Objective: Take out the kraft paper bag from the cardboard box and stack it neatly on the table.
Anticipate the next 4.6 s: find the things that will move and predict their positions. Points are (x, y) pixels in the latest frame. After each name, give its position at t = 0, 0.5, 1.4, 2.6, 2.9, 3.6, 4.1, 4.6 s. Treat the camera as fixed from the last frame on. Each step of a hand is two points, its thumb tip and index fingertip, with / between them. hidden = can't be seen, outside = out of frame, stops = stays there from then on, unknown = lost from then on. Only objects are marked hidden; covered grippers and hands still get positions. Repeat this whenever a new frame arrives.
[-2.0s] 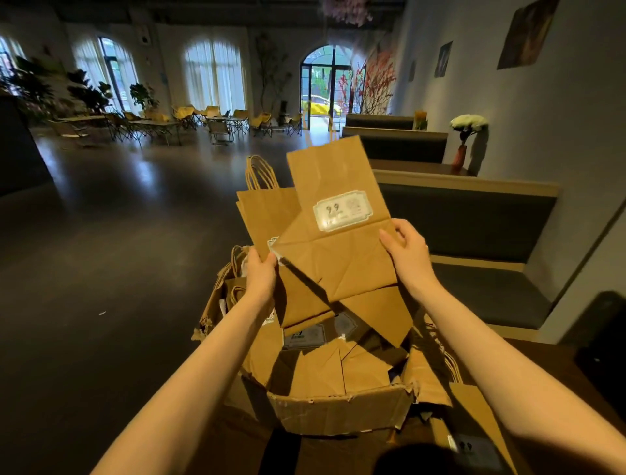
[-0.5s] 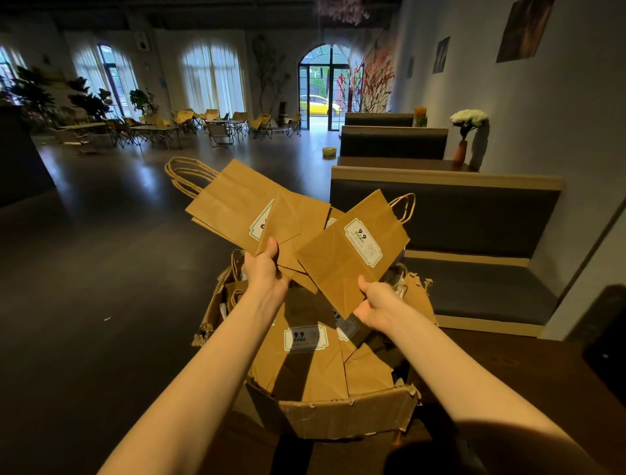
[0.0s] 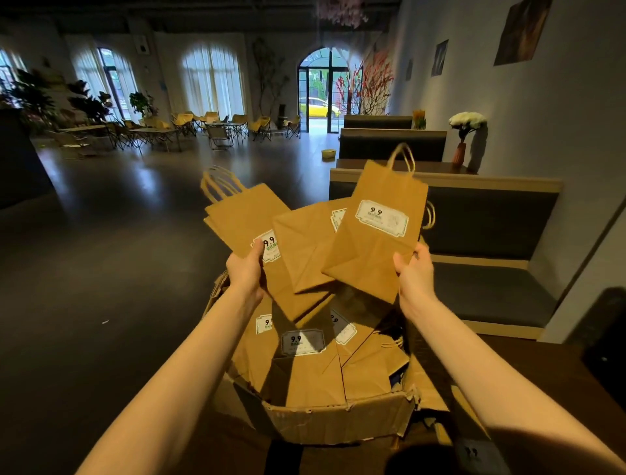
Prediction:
bunch of kraft paper bags: (318, 243) (325, 254) (322, 262) (472, 301) (545, 355) (488, 443) (477, 456) (493, 462)
left hand: (262, 241)/(257, 242) (309, 261)/(298, 248) (299, 271)/(293, 254) (461, 304)/(439, 275) (540, 364)/(506, 324) (485, 449)/(448, 422) (469, 467)/(443, 442) (482, 436)/(467, 426)
right hand: (396, 251)/(403, 240) (372, 238)/(373, 223) (338, 269)/(354, 250) (506, 292)/(498, 281) (581, 346)/(564, 338) (515, 434)/(509, 421) (508, 465)/(508, 442) (526, 436)/(509, 422)

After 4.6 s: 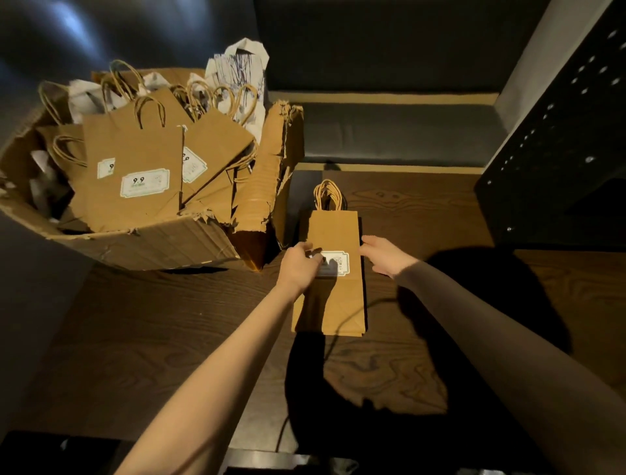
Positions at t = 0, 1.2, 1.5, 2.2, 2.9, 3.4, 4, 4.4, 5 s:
bunch of kraft paper bags: (332, 272) (22, 212) stops
bunch of kraft paper bags: (149, 178) (149, 178) (149, 178) (161, 180) (130, 158) (105, 144) (93, 123) (95, 118) (88, 116)
left hand: (318, 252)/(315, 247) (96, 129)/(99, 137) (125, 154)/(116, 158) (153, 178)/(127, 162) (122, 156)/(111, 140) (109, 142)/(109, 118) (95, 117)/(89, 94) (99, 109)/(92, 96) (90, 115)/(76, 96)
right hand: (355, 249)/(354, 241) (199, 149)/(187, 157) (201, 165)/(237, 163) (210, 165)/(244, 159) (181, 139)/(199, 121) (149, 109)/(153, 116) (147, 78)/(154, 74) (170, 66)/(216, 30) (144, 86)/(160, 74)

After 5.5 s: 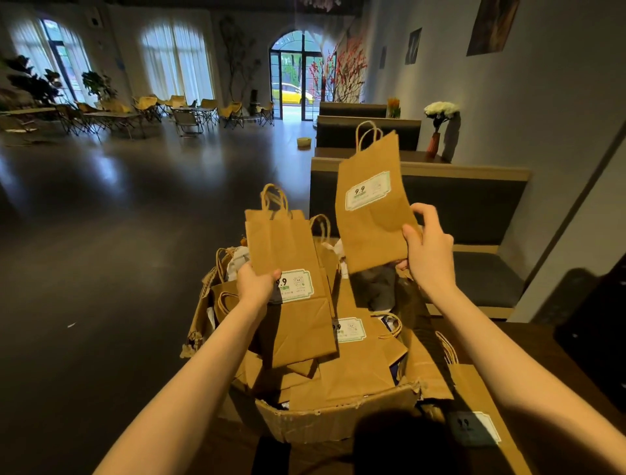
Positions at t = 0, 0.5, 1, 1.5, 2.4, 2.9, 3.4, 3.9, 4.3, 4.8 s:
bunch of kraft paper bags: (298, 284) (312, 264) (309, 260) (306, 262) (322, 280) (327, 268) (372, 275) (522, 302) (555, 354) (495, 415)
left hand: (278, 270)/(268, 261) (270, 241)/(273, 241) (287, 255)/(281, 246) (271, 259)/(276, 248) (316, 308)/(294, 271) (308, 296)/(293, 255) (354, 272)/(343, 241) (504, 322)/(475, 284) (537, 386)/(504, 350) (492, 450)/(464, 429)
right hand: (407, 221)/(408, 205) (362, 270)/(362, 259) (347, 263)/(336, 275) (367, 250)/(355, 254) (334, 287)/(349, 262) (338, 296)/(349, 264) (388, 288)/(388, 260) (550, 303)/(534, 284) (582, 335)/(582, 300) (514, 401)/(511, 371)

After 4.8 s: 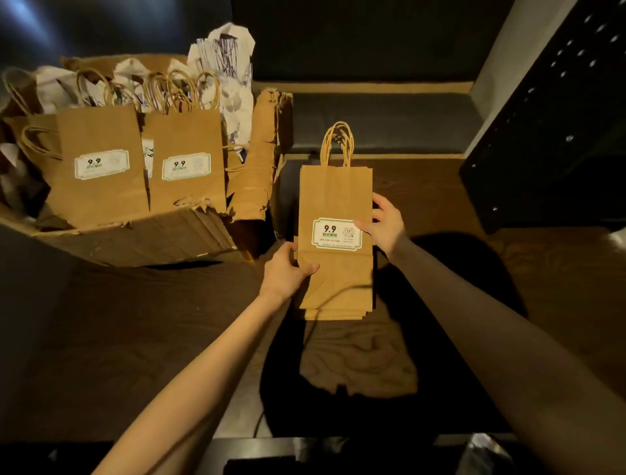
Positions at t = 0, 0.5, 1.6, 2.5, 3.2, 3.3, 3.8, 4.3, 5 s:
bunch of kraft paper bags: (336, 238) (329, 252) outside stops
bunch of kraft paper bags: (137, 165) (137, 165) (137, 165) (137, 165) (193, 186) (191, 185) (183, 127) (171, 100) (154, 90)
left hand: (318, 265)/(303, 250) (312, 276)/(294, 260) (274, 131)/(281, 148) (85, 135)/(84, 138) (94, 156)/(67, 144) (86, 149)/(65, 140) (51, 107)/(52, 100) (1, 77)/outside outside
right hand: (354, 224)/(368, 198) (346, 248)/(348, 235) (321, 114)/(310, 121) (182, 138)/(205, 125) (182, 153)/(209, 149) (185, 148)/(211, 138) (177, 59)/(184, 64) (173, 4)/(187, 5) (103, 23)/(114, 23)

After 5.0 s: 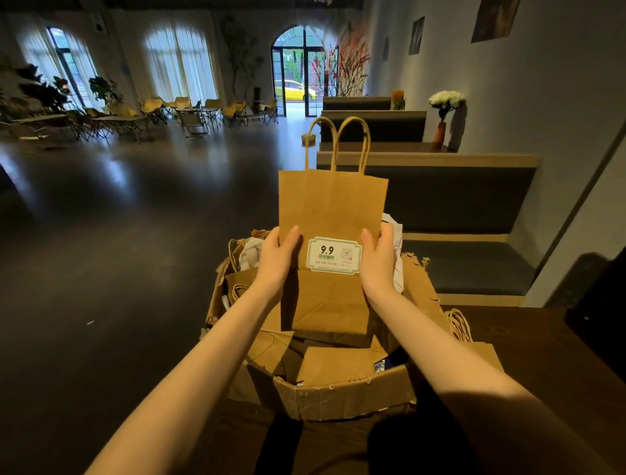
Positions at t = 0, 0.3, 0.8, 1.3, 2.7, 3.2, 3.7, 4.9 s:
bunch of kraft paper bags: (330, 255) (319, 246) (313, 244) (331, 239) (280, 257) (277, 259) (283, 259) (329, 264)
left hand: (299, 229)/(301, 228) (300, 234)/(295, 222) (287, 237)/(286, 230) (278, 246)/(276, 240) (265, 262)/(256, 248) (262, 263)/(255, 250) (268, 262)/(259, 248) (289, 260)/(286, 248)
right hand: (367, 229)/(366, 227) (377, 237)/(372, 246) (361, 242)/(363, 238) (385, 221)/(375, 214) (331, 313)/(339, 283) (333, 322)/(339, 310) (359, 319)/(364, 306) (365, 249)/(364, 241)

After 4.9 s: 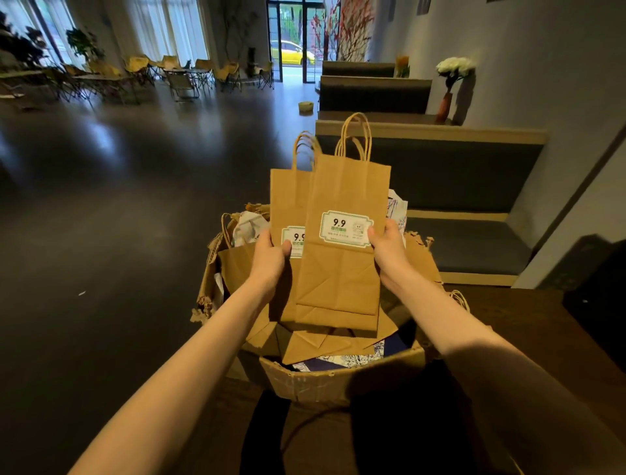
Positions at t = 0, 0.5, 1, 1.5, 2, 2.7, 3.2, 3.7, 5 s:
bunch of kraft paper bags: (331, 243) (323, 230) (321, 241) (405, 235) (559, 291) (503, 375) (493, 386) (492, 386) (491, 332)
left hand: (286, 238)/(283, 224) (299, 234)/(290, 216) (302, 260)/(289, 236) (385, 229)/(370, 201) (540, 294)/(498, 263) (489, 392)/(458, 381) (480, 403)/(445, 385) (478, 394)/(445, 376) (303, 264)/(303, 271)
right hand: (369, 227)/(368, 219) (347, 222)/(347, 214) (353, 230)/(360, 216) (442, 216)/(424, 222) (577, 266)/(564, 256) (514, 361)/(512, 344) (503, 396)/(502, 374) (512, 384)/(510, 370) (383, 267)/(372, 265)

